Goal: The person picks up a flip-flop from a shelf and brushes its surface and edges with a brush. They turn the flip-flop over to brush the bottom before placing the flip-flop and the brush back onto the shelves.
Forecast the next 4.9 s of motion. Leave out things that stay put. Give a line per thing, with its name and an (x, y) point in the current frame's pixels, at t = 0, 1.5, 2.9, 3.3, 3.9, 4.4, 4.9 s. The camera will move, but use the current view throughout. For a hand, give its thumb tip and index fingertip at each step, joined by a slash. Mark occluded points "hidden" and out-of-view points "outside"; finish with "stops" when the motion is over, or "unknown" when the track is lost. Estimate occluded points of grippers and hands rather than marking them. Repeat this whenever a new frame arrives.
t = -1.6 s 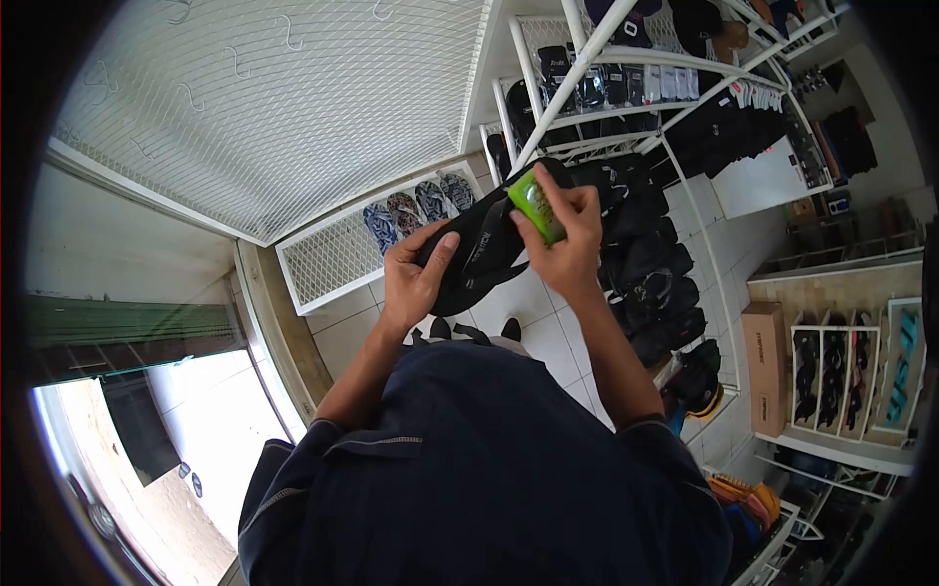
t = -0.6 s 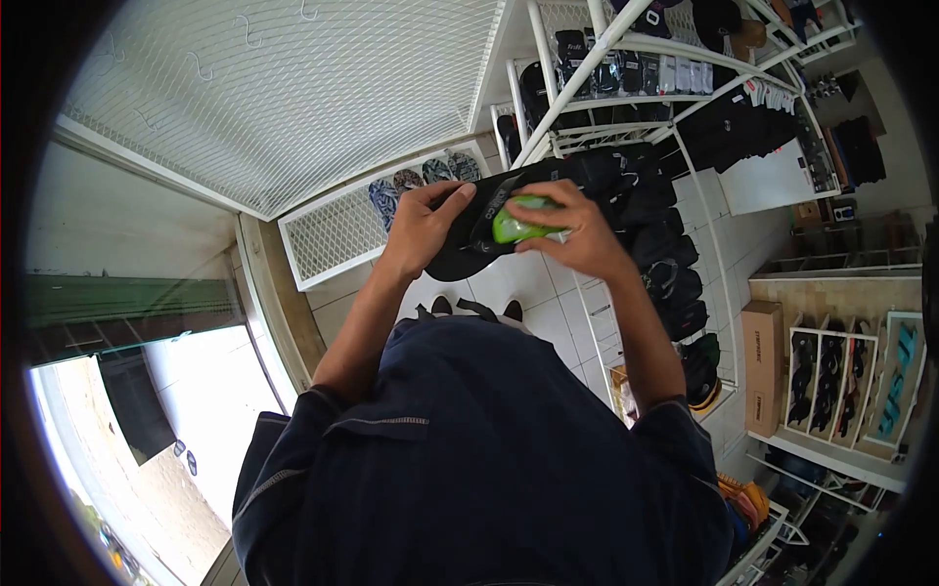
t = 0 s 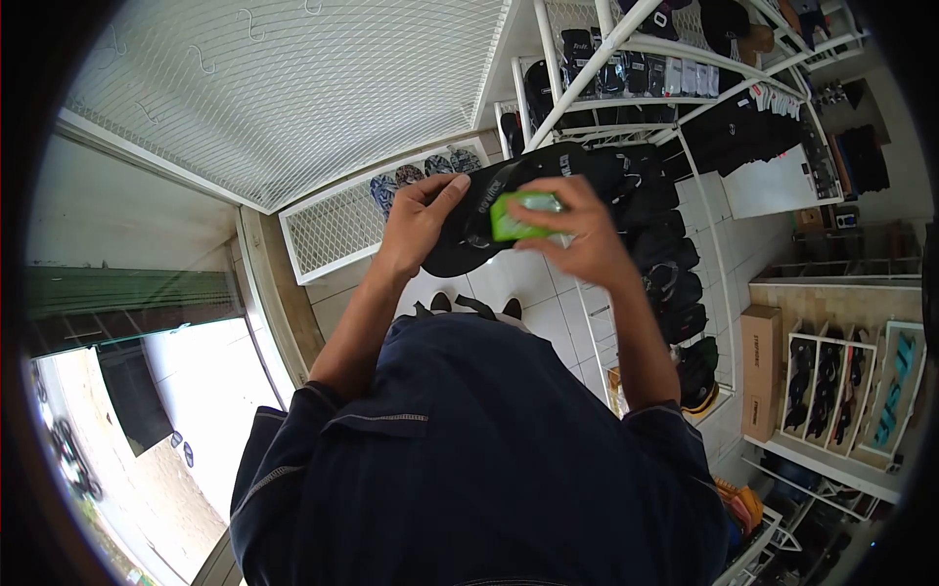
black flip-flop: (490, 211) (518, 183) (499, 180) (507, 192) (510, 201) (526, 207) (520, 211)
green scrub brush: (527, 217) (590, 158) (512, 248) (546, 213) (566, 201) (591, 160) (571, 184)
left hand: (463, 180)/(471, 183) (507, 201)/(484, 167) (491, 193)/(468, 155) (498, 204)/(476, 169) (497, 207)/(485, 174) (515, 219)/(500, 176) (507, 228)/(493, 176)
right hand: (524, 249)/(510, 209) (576, 164)/(616, 117) (511, 269)/(508, 224) (535, 231)/(550, 183) (557, 216)/(577, 175) (573, 171)/(602, 130) (557, 199)/(581, 148)

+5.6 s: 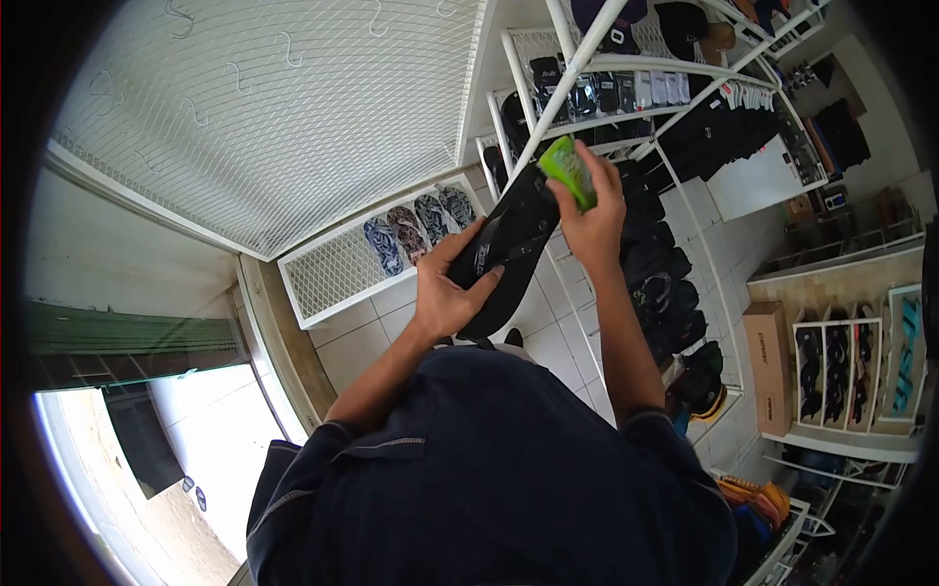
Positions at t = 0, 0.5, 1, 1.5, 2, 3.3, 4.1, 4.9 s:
black flip-flop: (511, 239) (506, 236) (497, 230) (497, 241) (503, 239) (464, 212) (480, 232) (510, 257)
green scrub brush: (568, 173) (558, 176) (536, 204) (541, 203) (570, 202) (508, 244) (530, 205) (587, 178)
left hand: (498, 270)/(483, 219) (489, 268)/(477, 217) (485, 269)/(476, 211) (488, 267)/(476, 215) (491, 259)/(475, 218) (455, 228)/(432, 208) (469, 241)/(472, 211) (497, 265)/(503, 234)
right hand: (550, 186)/(579, 146) (542, 192)/(568, 148) (523, 226)/(545, 175) (527, 222)/(549, 176) (552, 208)/(582, 181) (497, 256)/(522, 224) (522, 210)/(547, 188) (579, 173)/(596, 172)

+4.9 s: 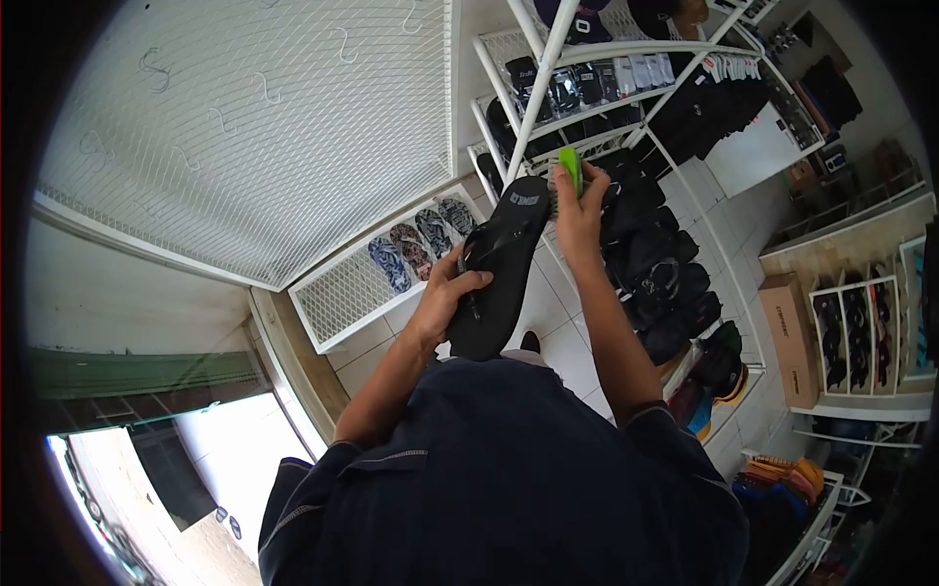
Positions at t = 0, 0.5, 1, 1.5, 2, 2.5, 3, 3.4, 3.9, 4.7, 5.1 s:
black flip-flop: (499, 264) (507, 257) (565, 227) (605, 216) (605, 216) (591, 212) (579, 210) (581, 211) (584, 214) (609, 235) (541, 212)
green scrub brush: (566, 174) (567, 174) (613, 166) (639, 192) (644, 212) (631, 216) (623, 225) (618, 222) (622, 220) (627, 167) (612, 246)
left hand: (486, 273)/(490, 241) (495, 263)/(499, 234) (561, 240)/(552, 203) (605, 228)/(587, 195) (609, 229)/(590, 197) (593, 223)/(577, 198) (584, 224)/(561, 195) (585, 223)/(560, 193) (591, 226)/(558, 192) (614, 247)/(583, 210) (551, 218)/(523, 198)
right hand: (556, 171)/(576, 166) (560, 169)/(579, 165) (608, 165)/(618, 160) (645, 185)/(640, 177) (647, 211)/(644, 194) (635, 213)/(629, 199) (627, 224)/(622, 208) (620, 222)/(615, 211) (626, 219)/(622, 206) (630, 166)/(627, 159) (613, 249)/(611, 227)

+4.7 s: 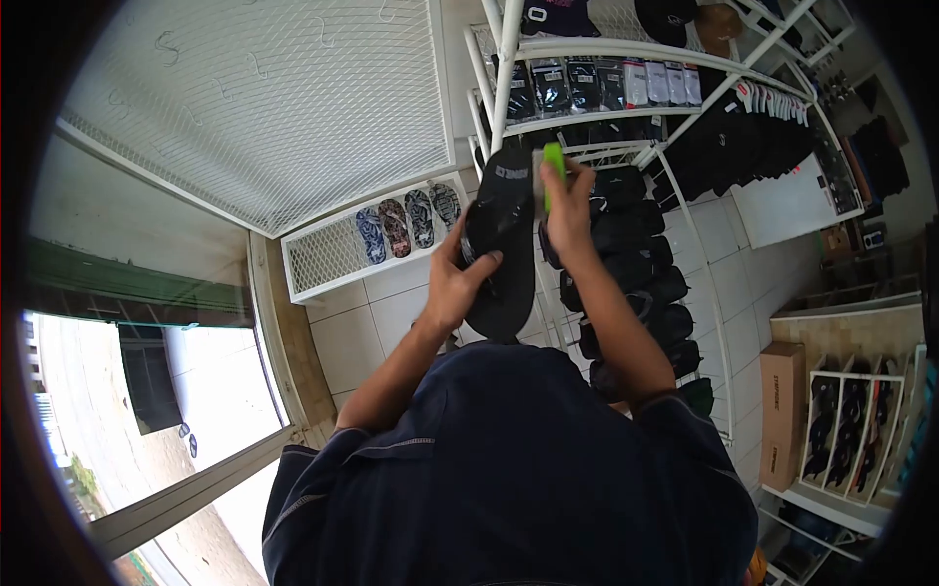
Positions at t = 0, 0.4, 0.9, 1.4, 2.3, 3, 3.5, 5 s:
black flip-flop: (500, 242) (432, 205) (452, 198) (459, 253) (477, 259) (496, 273) (496, 265) (456, 224)
green scrub brush: (550, 170) (491, 253) (548, 243) (556, 247) (555, 270) (572, 265) (565, 270) (521, 262)
left hand: (498, 256)/(481, 210) (436, 213)/(420, 189) (453, 219)/(404, 194) (492, 268)/(499, 242) (494, 275)/(499, 246) (494, 281)/(489, 258) (483, 261)/(476, 236) (412, 175)/(431, 172)
right hand: (546, 168)/(559, 162) (482, 255)/(504, 233) (515, 259)/(548, 214) (526, 278)/(555, 212) (525, 301)/(553, 224) (538, 310)/(564, 221) (546, 297)/(559, 231) (513, 273)/(527, 226)

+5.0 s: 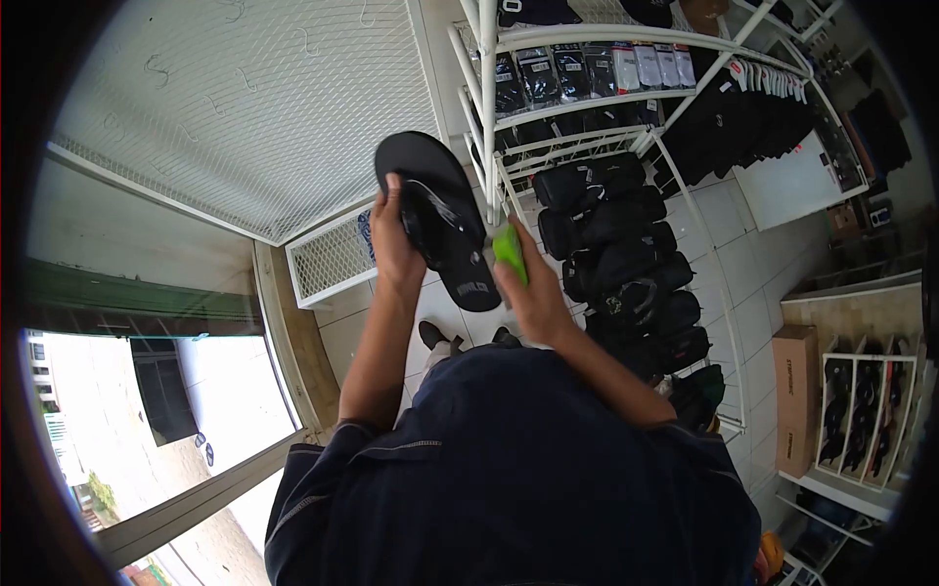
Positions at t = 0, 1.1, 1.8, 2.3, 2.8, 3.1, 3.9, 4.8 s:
black flip-flop: (442, 220) (418, 218) (446, 235) (426, 228) (422, 225) (491, 256) (457, 239) (464, 257)
green scrub brush: (508, 253) (492, 259) (499, 243) (505, 268) (504, 271) (534, 188) (530, 255) (553, 259)
left hand: (394, 175)/(414, 171) (371, 180)/(394, 173) (397, 190)/(414, 189) (369, 191)/(396, 187) (363, 184)/(395, 179) (454, 205)/(467, 199) (411, 215)/(363, 184) (476, 264)/(464, 242)
right hand: (500, 265)/(513, 218) (482, 270)/(492, 236) (490, 249)/(503, 213) (496, 280)/(508, 235) (495, 278)/(506, 241) (525, 186)/(534, 152) (513, 277)/(512, 212) (517, 293)/(539, 211)

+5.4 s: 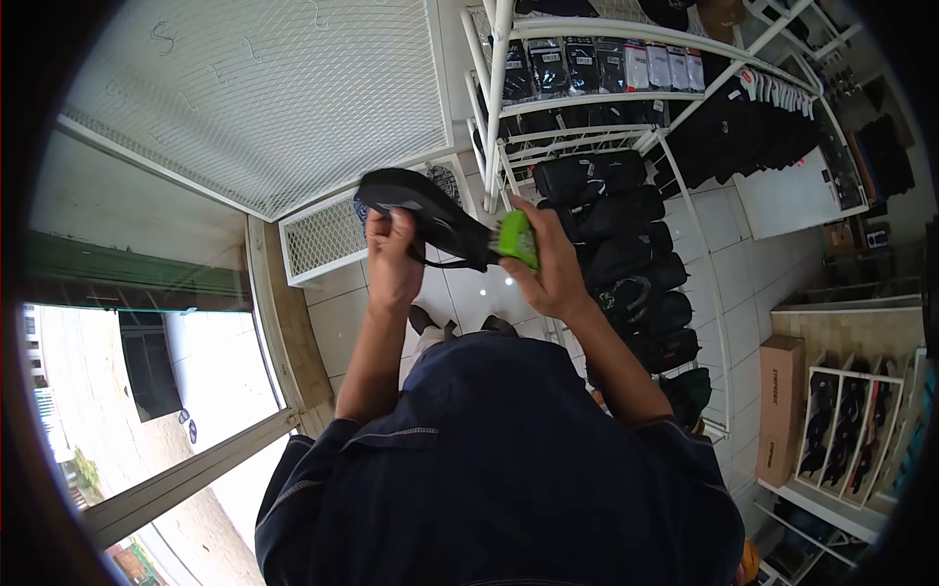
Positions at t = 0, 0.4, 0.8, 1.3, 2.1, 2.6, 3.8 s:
black flip-flop: (430, 220) (435, 215) (457, 223) (436, 214) (445, 222) (483, 232) (468, 228)
green scrub brush: (515, 242) (508, 235) (511, 230) (512, 241) (510, 251) (523, 219) (549, 266)
left hand: (398, 211)/(402, 194) (396, 204)/(404, 187) (431, 206)/(440, 193) (385, 190)/(407, 182) (404, 195)/(427, 190) (474, 211)/(474, 192) (401, 177)/(443, 195)
right hand: (497, 263)/(518, 196) (490, 260)/(511, 188) (493, 248)/(517, 182) (501, 257)/(523, 198) (491, 268)/(515, 201) (507, 229)/(535, 173) (519, 280)/(546, 224)

